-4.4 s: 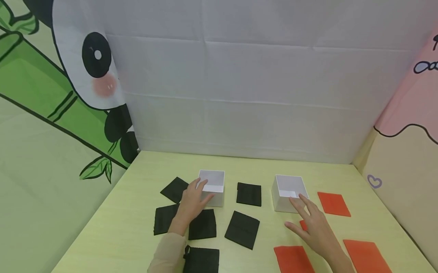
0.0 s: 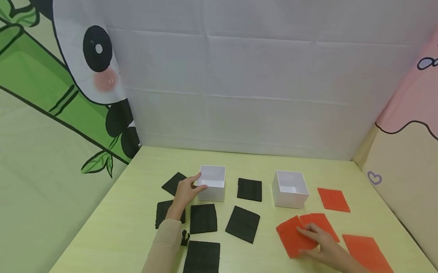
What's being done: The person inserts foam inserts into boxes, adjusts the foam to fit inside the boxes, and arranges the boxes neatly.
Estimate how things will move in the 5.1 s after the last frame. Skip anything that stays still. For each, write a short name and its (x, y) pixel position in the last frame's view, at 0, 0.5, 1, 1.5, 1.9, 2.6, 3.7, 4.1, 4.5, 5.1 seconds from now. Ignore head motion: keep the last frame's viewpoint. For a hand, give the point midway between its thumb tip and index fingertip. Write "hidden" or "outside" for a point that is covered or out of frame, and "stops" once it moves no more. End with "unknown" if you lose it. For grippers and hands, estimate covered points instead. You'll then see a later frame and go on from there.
orange foam square: (295, 237) (286, 226) (279, 212) (264, 198) (252, 190) (237, 181) (213, 170) (212, 172) (211, 176) (211, 176)
right hand: (290, 238) (287, 224) (281, 213) (267, 199) (256, 191) (238, 181) (215, 168) (214, 169) (213, 172) (211, 178)

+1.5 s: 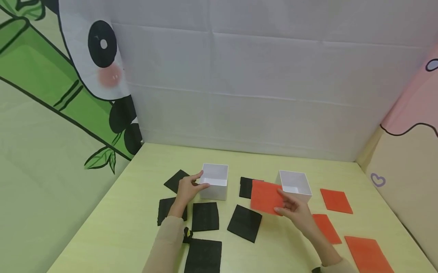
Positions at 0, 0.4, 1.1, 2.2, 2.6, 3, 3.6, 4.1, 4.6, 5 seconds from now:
orange foam square: (267, 198) (255, 189) (240, 180) (216, 169) (215, 171) (213, 174) stops
right hand: (269, 199) (259, 191) (241, 180) (218, 167) (217, 167) (215, 170) (213, 176) (208, 180) (204, 186) (209, 186)

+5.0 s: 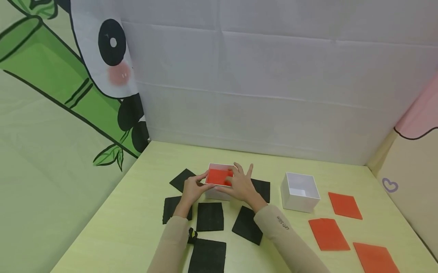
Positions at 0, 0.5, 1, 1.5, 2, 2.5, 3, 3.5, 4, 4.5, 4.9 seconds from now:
right hand: (214, 186) (215, 188) (214, 189) (215, 188) (219, 183) (230, 183) (239, 189) (252, 195) (267, 201) (281, 210) (294, 218)

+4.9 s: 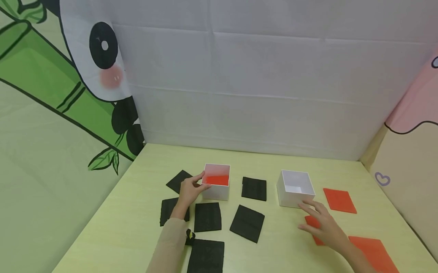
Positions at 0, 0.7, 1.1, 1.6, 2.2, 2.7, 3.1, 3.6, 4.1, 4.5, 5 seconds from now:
orange foam square: (315, 227) (315, 227) (315, 227) (315, 227) (322, 224) (323, 223) (304, 250) (298, 260) (290, 259) (273, 255) (268, 251)
left hand: (202, 177) (201, 177) (201, 178) (202, 178) (202, 177) (202, 177) (195, 182) stops
right hand: (291, 214) (306, 224) (306, 227) (309, 227) (310, 229) (314, 227) (307, 240) (308, 237) (303, 234) (293, 233) (285, 228)

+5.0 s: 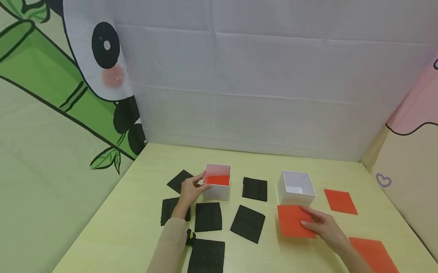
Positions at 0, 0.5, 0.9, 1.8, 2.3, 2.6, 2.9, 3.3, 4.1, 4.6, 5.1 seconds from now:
orange foam square: (296, 221) (285, 216) (277, 210) (255, 194) (246, 186) (242, 182) (238, 180) (230, 176) (219, 171) stops
right hand: (294, 213) (283, 208) (275, 203) (254, 187) (245, 180) (242, 177) (238, 174) (231, 169) (221, 164) (222, 167) (221, 170)

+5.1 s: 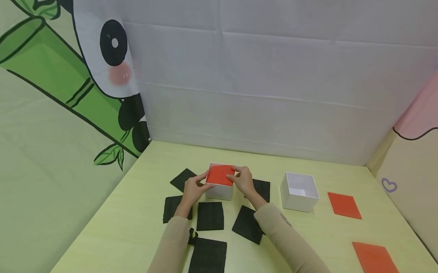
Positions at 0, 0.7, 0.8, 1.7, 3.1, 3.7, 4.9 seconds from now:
right hand: (223, 171) (217, 175) (216, 178) (218, 182) (223, 178) (232, 182) (260, 200)

